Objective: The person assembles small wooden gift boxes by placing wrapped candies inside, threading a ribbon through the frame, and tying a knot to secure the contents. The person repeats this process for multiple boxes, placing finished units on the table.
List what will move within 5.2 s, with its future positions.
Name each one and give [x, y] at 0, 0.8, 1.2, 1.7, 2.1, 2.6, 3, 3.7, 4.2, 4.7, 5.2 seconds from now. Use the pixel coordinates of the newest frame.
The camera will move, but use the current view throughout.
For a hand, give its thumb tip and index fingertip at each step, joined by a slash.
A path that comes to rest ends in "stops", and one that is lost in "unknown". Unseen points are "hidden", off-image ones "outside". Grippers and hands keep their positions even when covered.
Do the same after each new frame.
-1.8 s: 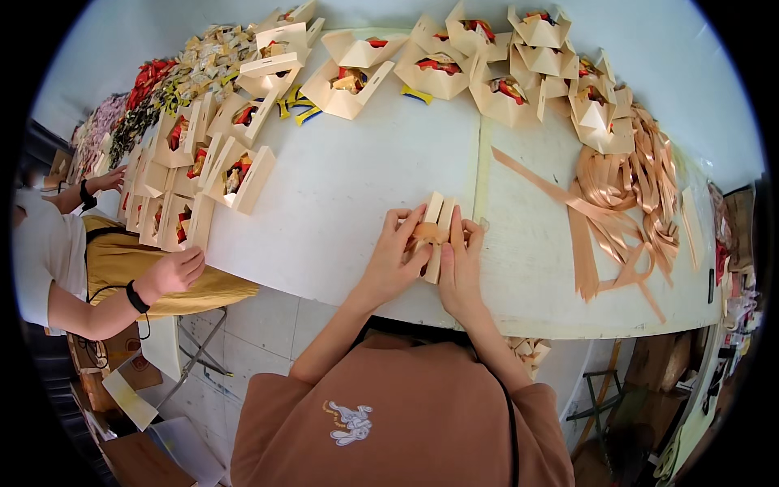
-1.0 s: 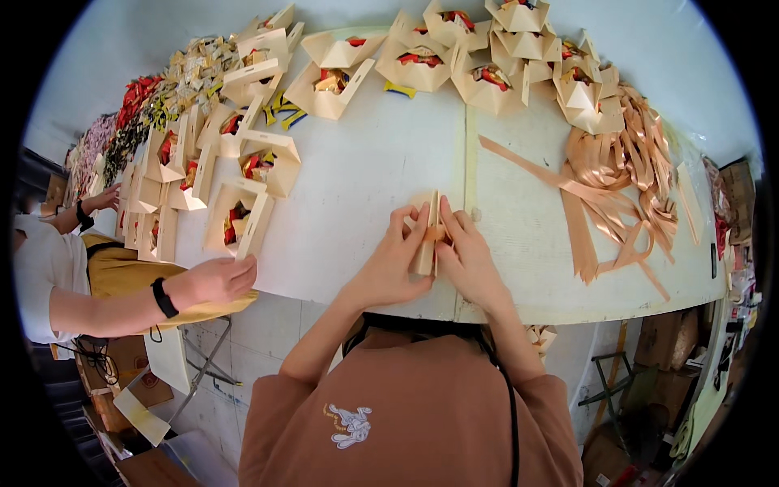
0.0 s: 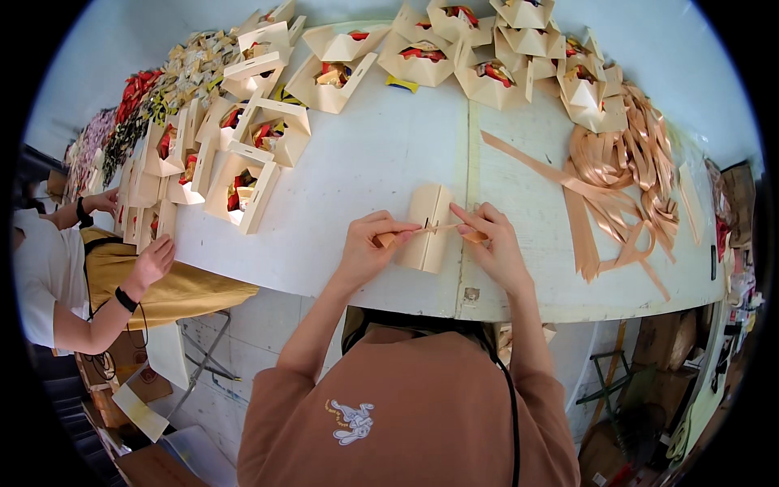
peach satin ribbon: [430, 229] [427, 239] [441, 232] [453, 226] [449, 201] [454, 227] [461, 220] [449, 225] [447, 231] [446, 202] [457, 253]
left hand: [408, 236]/[415, 225] [425, 251]/[420, 250] [422, 263]/[416, 265] [432, 248]/[441, 240] [439, 225]/[446, 215] [435, 232]/[431, 223] [432, 238]/[445, 232] [442, 248]/[419, 257] [408, 272]/[410, 268] [436, 236]/[443, 227] [436, 239]/[420, 239]
right hand: [460, 236]/[453, 208] [445, 233]/[449, 231] [447, 217]/[458, 221] [469, 213]/[475, 216] [461, 176]/[462, 161] [482, 202]/[477, 180] [485, 225]/[486, 219] [470, 194]/[473, 196] [486, 180]/[475, 191] [460, 173]/[447, 175] [466, 249]/[453, 230]

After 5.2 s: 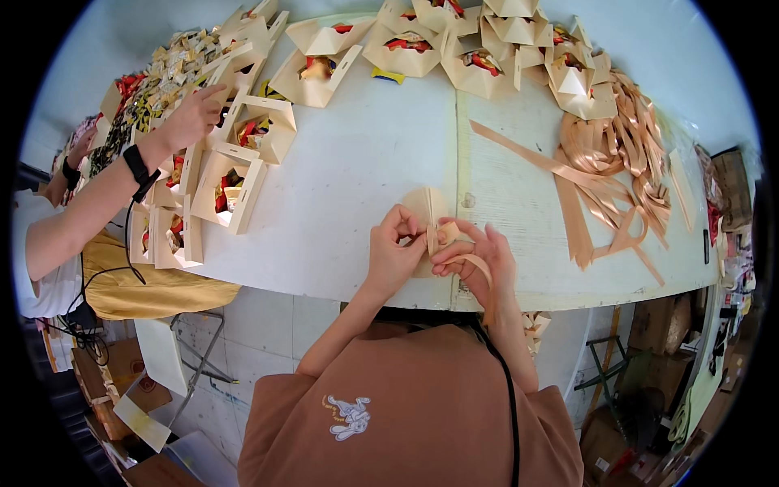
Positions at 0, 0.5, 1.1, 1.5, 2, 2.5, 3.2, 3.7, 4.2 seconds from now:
small wooden gift box: [424, 229] [425, 228] [430, 222] [468, 262] hidden hidden hidden hidden hidden
peach satin ribbon: [450, 243] [438, 228] [435, 225] [464, 263] hidden hidden hidden hidden hidden
small wooden gift box: [229, 189] [229, 189] [229, 189] [229, 189] [229, 189] [318, 218] [398, 155] [405, 162] [391, 153]
peach satin ribbon: hidden hidden hidden hidden hidden [501, 167] [546, 184] [688, 364] [419, 181]
left hand: [429, 230]/[412, 231] [424, 232]/[407, 231] [422, 225]/[401, 221] [435, 272]/[417, 259] [327, 236]/[313, 206] [334, 255]/[333, 238] [529, 204]/[533, 201] [420, 230]/[428, 205] [403, 177]/[401, 177]
right hand: [460, 240]/[446, 221] [440, 236]/[445, 228] [441, 230]/[443, 229] [506, 259]/[505, 265] [585, 324]/[612, 311] [500, 184]/[508, 161] [613, 136]/[596, 144] [697, 314]/[699, 310] [427, 179]/[419, 189]

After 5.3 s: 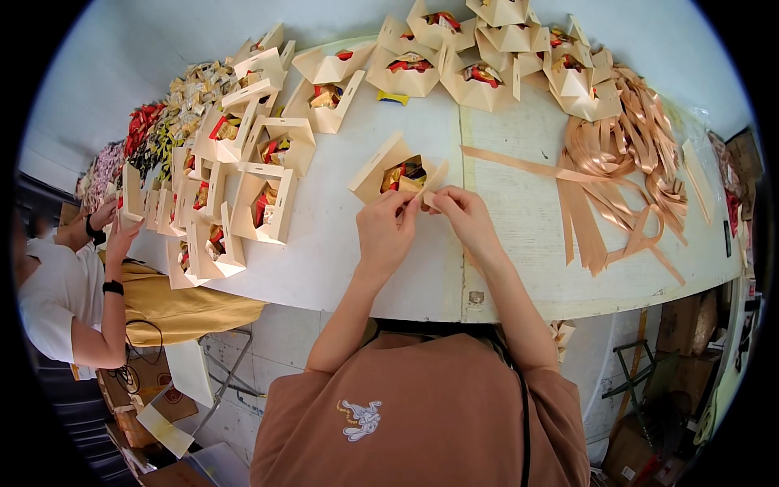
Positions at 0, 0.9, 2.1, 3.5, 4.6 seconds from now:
small wooden gift box: [399, 177] [450, 190] [449, 189] [446, 201] [453, 223]
peach satin ribbon: [424, 201] [434, 169] [475, 175] [447, 193] [474, 192]
left hand: [415, 199]/[412, 196] [333, 163]/[333, 165] [416, 199]/[415, 173] [363, 175]/[359, 185] [460, 196]/[458, 195]
right hand: [436, 197]/[431, 207] [510, 140]/[529, 156] [416, 182]/[426, 186] [533, 179]/[542, 188] [461, 153]/[451, 173]

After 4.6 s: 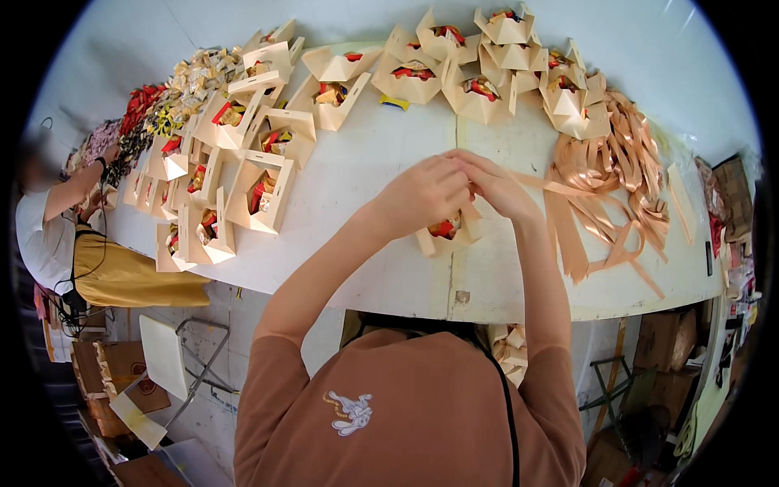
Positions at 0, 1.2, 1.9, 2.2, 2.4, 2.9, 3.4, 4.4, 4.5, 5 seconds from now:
small wooden gift box: [447, 223] [452, 227] [453, 227] [442, 229] [442, 230] [440, 230] [439, 232] [436, 238] [436, 236] [435, 244]
peach satin ribbon: [469, 195] [448, 228] [455, 229] [444, 240] [440, 232] [436, 240] [432, 244] [439, 239] stops
left hand: [455, 197]/[454, 195] [443, 242]/[446, 205] [438, 238]/[433, 220] [431, 243]/[432, 216] [426, 239]/[432, 211] [422, 236]/[427, 207] [421, 236]/[427, 209] [422, 225]/[432, 202] [429, 216]/[437, 196] [431, 228]/[443, 208]
right hand: [459, 157]/[448, 176] [452, 236]/[483, 199] [452, 235]/[476, 192] [444, 242]/[462, 197] [443, 233]/[464, 200] [433, 234]/[466, 205] [430, 244]/[465, 207] [428, 245]/[455, 208] stops

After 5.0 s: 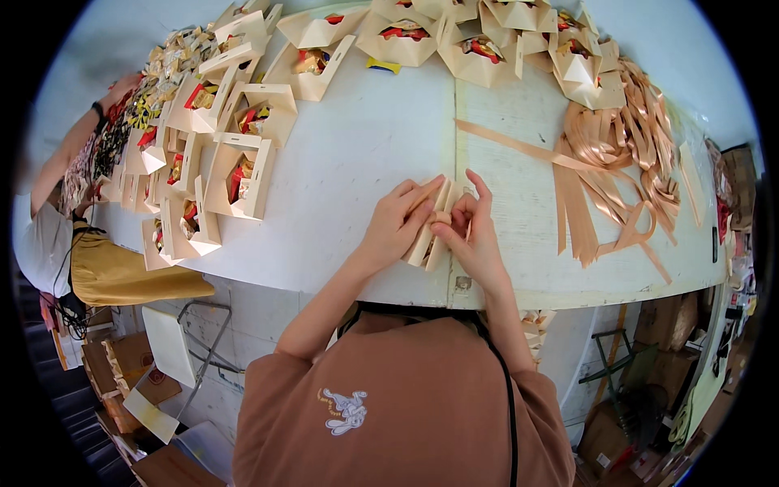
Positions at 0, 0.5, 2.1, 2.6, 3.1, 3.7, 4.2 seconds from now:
small wooden gift box: [432, 224] [430, 223] [423, 213] [431, 222] [431, 232] [551, 337] hidden
peach satin ribbon: [438, 219] [429, 221] [432, 224] [444, 226] [445, 233] [563, 330] hidden
small wooden gift box: [240, 177] [240, 177] [240, 177] [240, 177] [240, 177] [240, 177] [324, 198]
left hand: [428, 207]/[440, 184] [393, 233]/[392, 229] [421, 216]/[400, 205] [429, 221]/[407, 217] [438, 228]/[410, 222] [288, 199]/[266, 174] [360, 208]/[360, 201]
right hand: [429, 225]/[457, 186] [462, 217]/[474, 215] [439, 246]/[437, 244] [444, 232]/[450, 227] [450, 238]/[456, 235] [582, 359]/[589, 351] [490, 142]/[493, 124]

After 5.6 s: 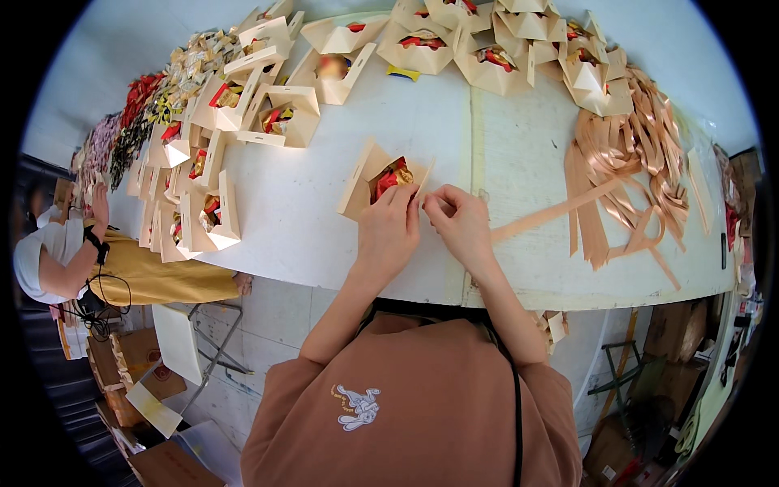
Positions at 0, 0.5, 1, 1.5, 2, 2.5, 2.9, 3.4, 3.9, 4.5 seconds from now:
small wooden gift box: [387, 184] [395, 194] [419, 207] [439, 196] [438, 196] [437, 197] [437, 198] [438, 196] [432, 194] [438, 200]
peach satin ribbon: [536, 218] [538, 223] [501, 213] [495, 206] [493, 205] [492, 206] [491, 207] [492, 204] [428, 192] [434, 195]
left hand: [414, 200]/[413, 188] [433, 198]/[430, 198] [380, 162]/[388, 164] [407, 207]/[411, 175] [404, 208]/[408, 175] [403, 209]/[407, 177] [403, 208]/[407, 177] [404, 202]/[399, 171] [336, 192]/[339, 172] [369, 203]/[365, 207]
right hand: [427, 198]/[430, 206] [445, 184]/[451, 203] [404, 171]/[406, 172] [420, 187]/[428, 190] [419, 188]/[428, 190] [419, 186]/[429, 193] [417, 186]/[425, 191] [408, 191]/[421, 195] [422, 187]/[444, 166] [498, 185]/[510, 199]

